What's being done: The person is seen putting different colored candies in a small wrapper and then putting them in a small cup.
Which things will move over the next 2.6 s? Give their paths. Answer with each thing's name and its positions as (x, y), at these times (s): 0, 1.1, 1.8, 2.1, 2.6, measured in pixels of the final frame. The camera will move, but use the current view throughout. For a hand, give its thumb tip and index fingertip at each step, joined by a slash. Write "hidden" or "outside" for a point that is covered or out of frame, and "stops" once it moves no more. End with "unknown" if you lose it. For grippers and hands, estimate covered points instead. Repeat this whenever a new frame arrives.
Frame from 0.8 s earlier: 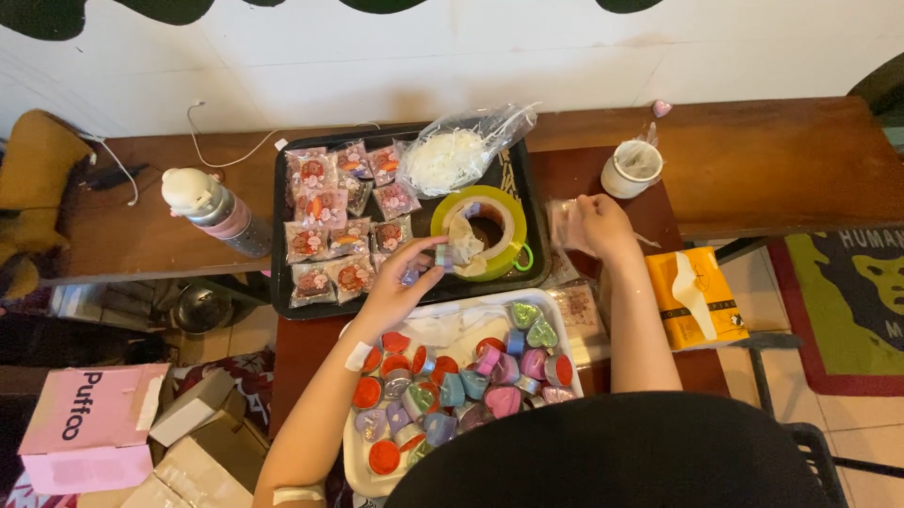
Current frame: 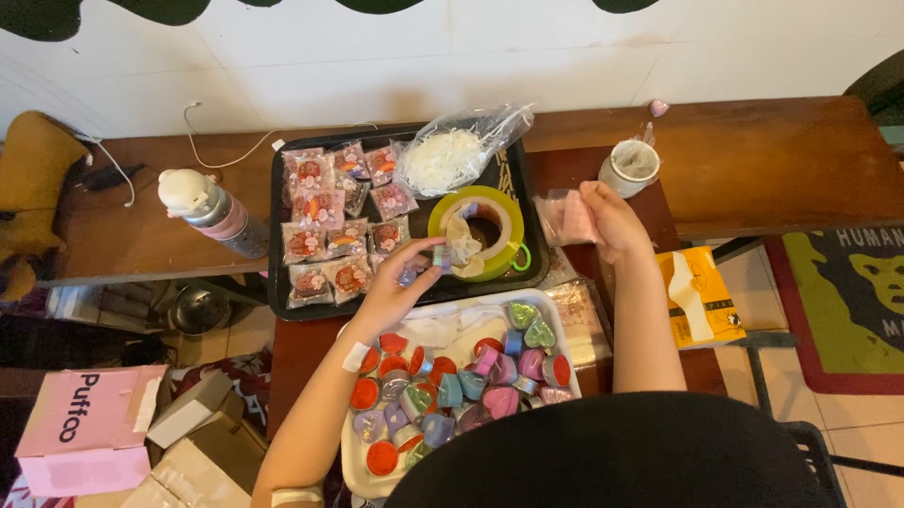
small pink wrapper: hidden (543, 218) (549, 228) (515, 234) (456, 272)
right hand: (587, 182)/(574, 191) (553, 197)/(553, 202) (557, 207)/(551, 209) (526, 218)/(524, 222) (462, 256)/(473, 218)

